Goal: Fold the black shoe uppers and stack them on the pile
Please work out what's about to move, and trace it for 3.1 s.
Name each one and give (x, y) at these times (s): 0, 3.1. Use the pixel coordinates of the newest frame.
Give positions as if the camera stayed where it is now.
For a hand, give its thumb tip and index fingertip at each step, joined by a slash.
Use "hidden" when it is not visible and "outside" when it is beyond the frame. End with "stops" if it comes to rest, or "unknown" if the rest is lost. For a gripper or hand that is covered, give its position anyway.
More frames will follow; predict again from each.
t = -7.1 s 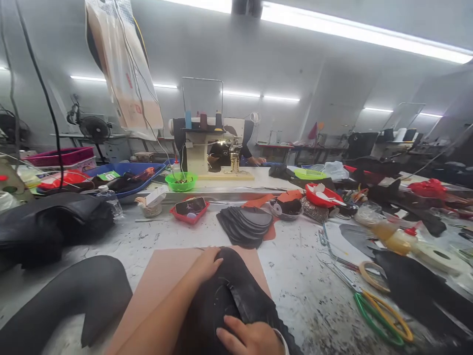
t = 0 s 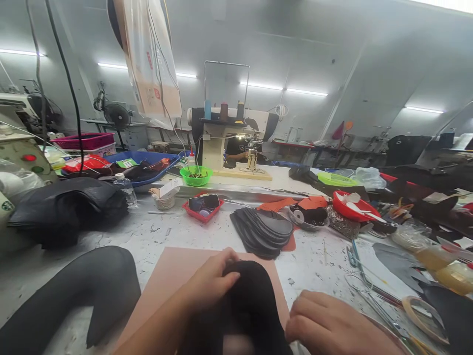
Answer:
left hand: (233, 269)/(237, 263) (225, 277)/(229, 268)
right hand: (288, 330)/(292, 340) (278, 301)/(267, 312)

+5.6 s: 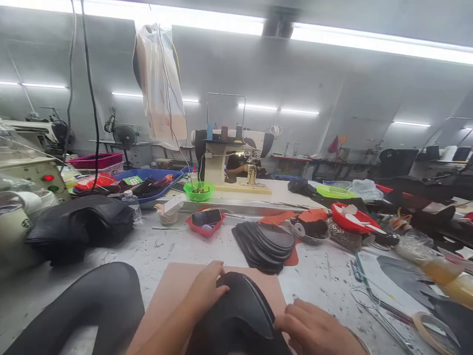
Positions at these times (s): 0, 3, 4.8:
black shoe upper: hidden (245, 309) (77, 321)
left hand: (226, 289)/(227, 279) (240, 283)/(245, 283) (101, 259)/(98, 266)
right hand: (290, 324)/(279, 333) (279, 309)/(272, 318) unknown

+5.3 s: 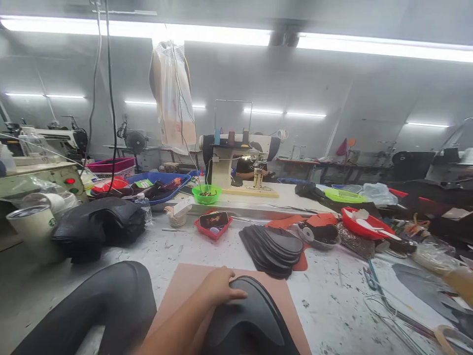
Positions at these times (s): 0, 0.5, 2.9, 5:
black shoe upper: hidden (257, 313) (125, 287) hidden
black shoe upper: hidden hidden (254, 307) (113, 294)
left hand: (242, 293)/(235, 277) (251, 287)/(260, 286) (237, 294)/(235, 273) (90, 290)/(87, 274)

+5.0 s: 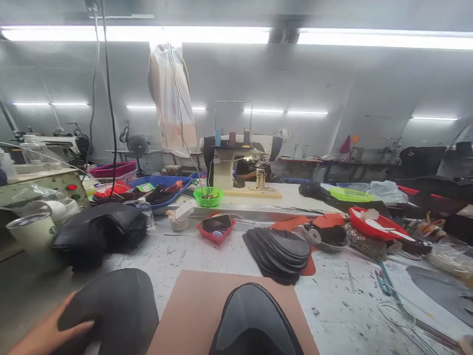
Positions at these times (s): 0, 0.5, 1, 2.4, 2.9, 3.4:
black shoe upper: hidden hidden (265, 328) (107, 338) (108, 308) (108, 308)
left hand: (91, 300)/(89, 282) (234, 297)/(226, 273) (255, 306)/(262, 299) (118, 296)/(114, 300) (200, 273)/(200, 264) (243, 302)/(245, 291)

